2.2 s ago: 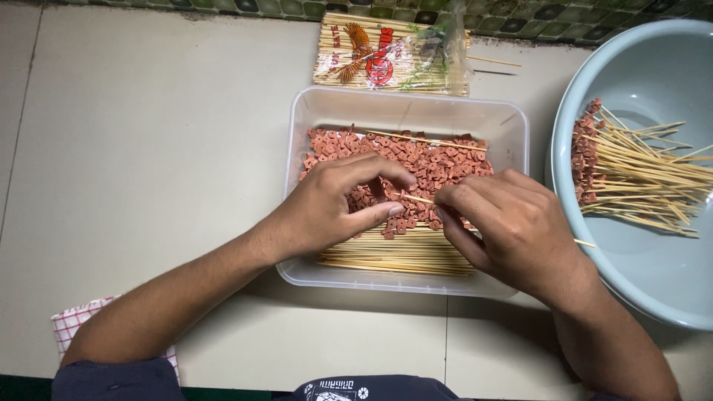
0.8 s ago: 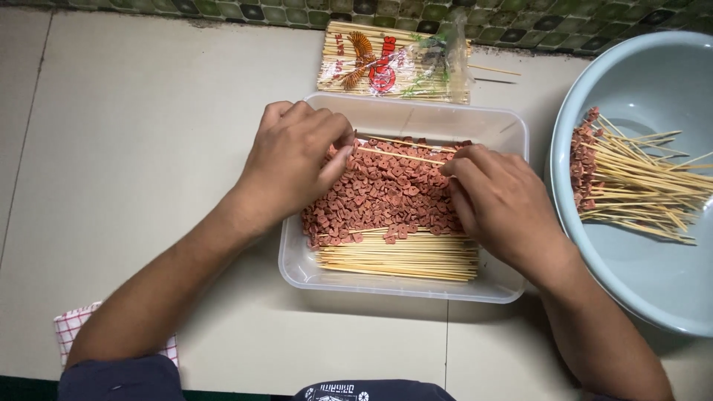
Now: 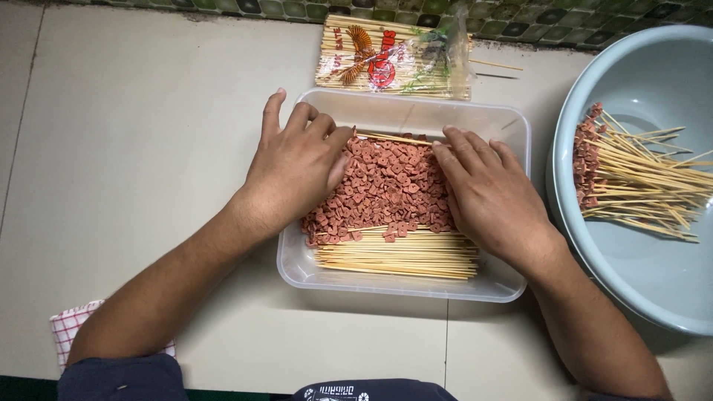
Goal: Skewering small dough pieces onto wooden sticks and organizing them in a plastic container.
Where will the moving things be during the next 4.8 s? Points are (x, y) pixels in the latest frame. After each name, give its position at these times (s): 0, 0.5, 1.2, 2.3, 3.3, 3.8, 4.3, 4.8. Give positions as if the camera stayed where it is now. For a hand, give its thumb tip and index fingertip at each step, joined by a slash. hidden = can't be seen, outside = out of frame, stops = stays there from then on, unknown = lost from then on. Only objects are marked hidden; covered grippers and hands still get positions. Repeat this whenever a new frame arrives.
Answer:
wooden skewer: hidden hidden hidden hidden hidden (495, 222) (539, 216) (537, 215)
left hand: (340, 155)/(340, 139) (386, 236)/(380, 216) (361, 254)/(361, 247) (359, 249)/(358, 238) (362, 228)/(361, 218) (386, 202)/(385, 178) (393, 200)/(397, 186) (382, 197)/(389, 183)
right hand: (453, 183)/(439, 152) (442, 232)/(436, 218) (427, 247)/(424, 254) (429, 250)/(425, 250) (442, 239)/(439, 225) (454, 216)/(450, 209) (494, 203)/(485, 182) (493, 200)/(482, 184)

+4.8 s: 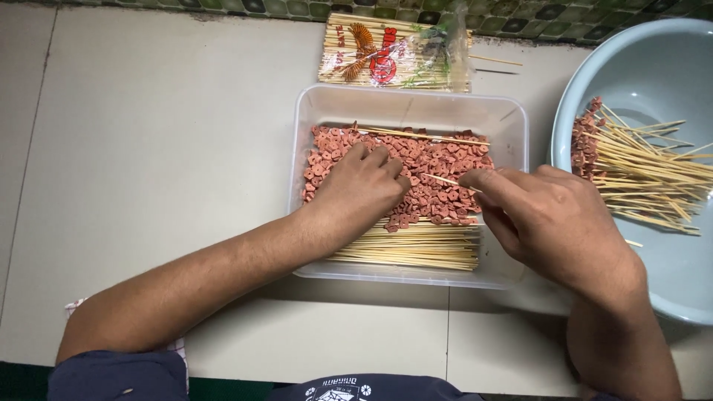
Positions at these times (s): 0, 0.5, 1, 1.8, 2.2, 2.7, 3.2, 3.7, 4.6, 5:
wooden skewer: (533, 209) (534, 211) (521, 214) (519, 203) (504, 214) (508, 217) (516, 201) (506, 204) (471, 186) (418, 144)
small pink dough piece: hidden (413, 185) (404, 177) (405, 178) (407, 187) (396, 156) (400, 168) (402, 178) (380, 167) hidden
left hand: (381, 197)/(387, 183) (406, 197)/(417, 185) (398, 188)/(408, 174) (400, 192)/(407, 177) (403, 202)/(410, 186) (392, 168)/(397, 152) (393, 181)/(401, 161) (397, 190)/(403, 172) (370, 171)/(372, 160) (339, 130)/(333, 126)
right hand: (489, 196)/(477, 180) (491, 201)/(477, 181) (481, 208)/(463, 184) (484, 193)/(465, 174) (436, 201)/(431, 178) (462, 214)/(468, 214) (470, 191)/(462, 172) (457, 195)/(451, 178) (451, 182)/(442, 156) (471, 149)/(471, 149)

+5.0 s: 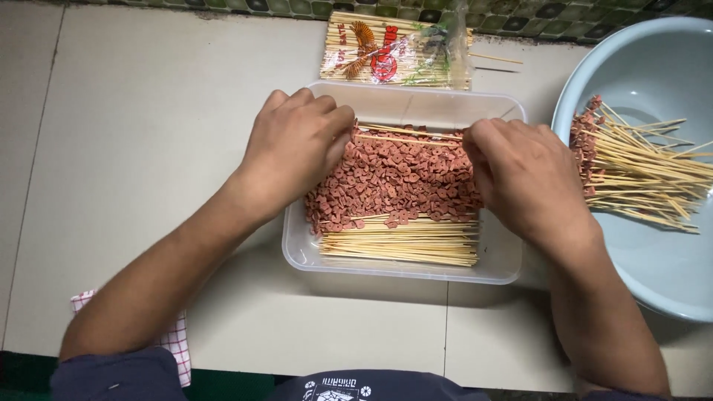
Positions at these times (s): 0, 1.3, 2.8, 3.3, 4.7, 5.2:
left hand: (346, 127)/(340, 123) (331, 123)/(336, 123) (373, 245)/(376, 224) (394, 213)/(387, 182) (369, 228)/(370, 212) (383, 211)/(376, 200)
right hand: (479, 149)/(479, 149) (448, 160)/(440, 142) (425, 230)/(419, 230) (453, 166)/(457, 162) (427, 227)/(425, 225) (447, 218)/(440, 211)

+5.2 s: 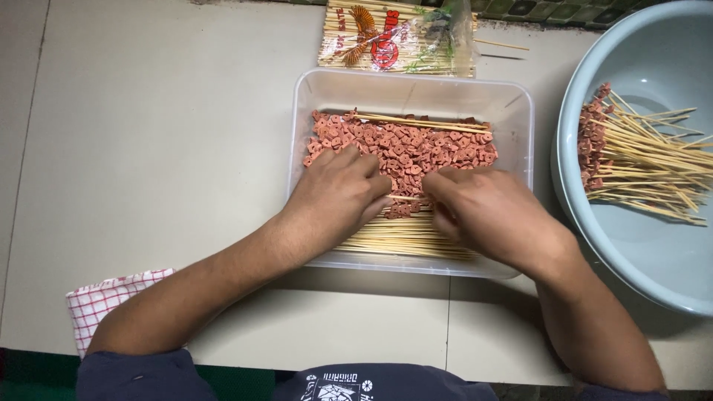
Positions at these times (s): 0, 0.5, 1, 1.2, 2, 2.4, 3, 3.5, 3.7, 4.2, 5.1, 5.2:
wooden skewer: (429, 200) (452, 183) (495, 207) (492, 208) (524, 209) (520, 207) (517, 208) (511, 203) (512, 201) (493, 178) (422, 122) (422, 123)
left hand: (384, 201)/(378, 190) (371, 174)/(361, 165) (349, 181)/(352, 171) (348, 182)/(353, 172) (389, 173)/(395, 162) (395, 178)/(404, 161) (397, 184)/(402, 169) (398, 184)/(402, 169) (401, 181)/(401, 151) (380, 168)/(383, 165) (342, 110)/(345, 111) (337, 110)/(341, 110)
right hand: (450, 207)/(443, 200) (454, 184)/(455, 173) (441, 195)/(444, 189) (442, 195)/(441, 190) (471, 193)/(469, 180) (470, 191)/(467, 179) (466, 195)/(460, 182) (458, 192)/(453, 179) (460, 185)/(457, 176) (453, 176)/(452, 163) (459, 142)/(443, 134) (452, 146)/(438, 135)

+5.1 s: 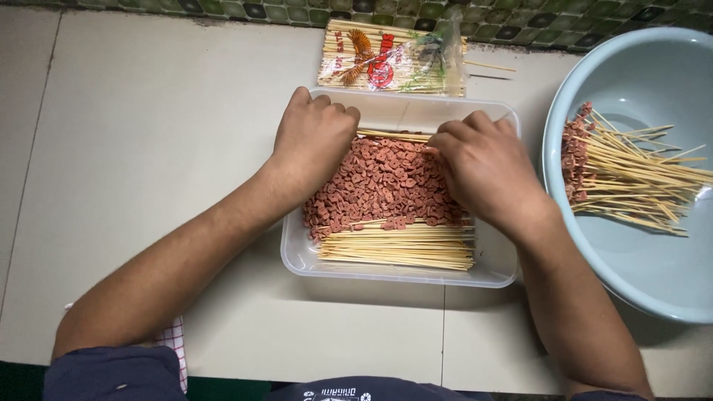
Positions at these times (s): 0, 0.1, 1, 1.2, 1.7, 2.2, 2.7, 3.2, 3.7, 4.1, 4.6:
wooden skewer: hidden hidden hidden hidden hidden hidden hidden (437, 203) (480, 220) (498, 216) (496, 215)
left hand: (340, 127)/(343, 127) (336, 127)/(340, 127) (359, 150)/(348, 162) (366, 206)/(363, 200) (365, 234)/(362, 234) (362, 228)/(362, 232) (369, 222)/(375, 212) (366, 190)/(366, 175) (379, 195)/(378, 186) (348, 187)/(355, 174) (350, 186)/(354, 177)
right hand: (451, 156)/(436, 149) (445, 160)/(432, 150) (460, 187)/(451, 164) (432, 219)/(436, 216) (424, 239)/(423, 237) (424, 239)/(424, 236) (432, 232)/(423, 220) (448, 210)/(450, 205) (432, 218)/(426, 207) (453, 215)/(448, 207) (453, 213)/(446, 206)

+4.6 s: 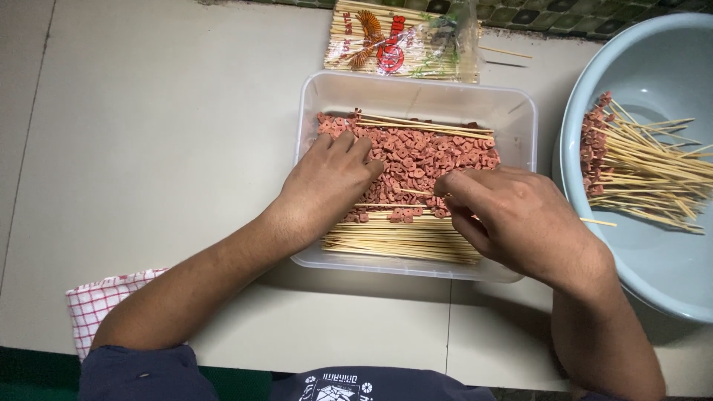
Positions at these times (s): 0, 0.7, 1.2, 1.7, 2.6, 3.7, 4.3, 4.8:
wooden skewer: (507, 207) (508, 205) (509, 209) (515, 206) (532, 205) (499, 171) (467, 174) (471, 164)
small pink dough piece: hidden hidden hidden hidden (412, 174) (397, 153) hidden hidden
left hand: (354, 176)/(359, 167) (350, 172)/(354, 163) (351, 172)/(356, 163) (373, 177)/(371, 169) (408, 186)/(419, 169) (384, 166)/(403, 145) (366, 134)/(381, 120) (363, 139)/(378, 124)
right hand: (461, 205)/(455, 197) (460, 205)/(457, 197) (461, 206)/(456, 195) (465, 201)/(465, 194) (481, 192)/(478, 184) (498, 173)/(499, 167) (511, 156)/(498, 147) (457, 174)/(451, 169)

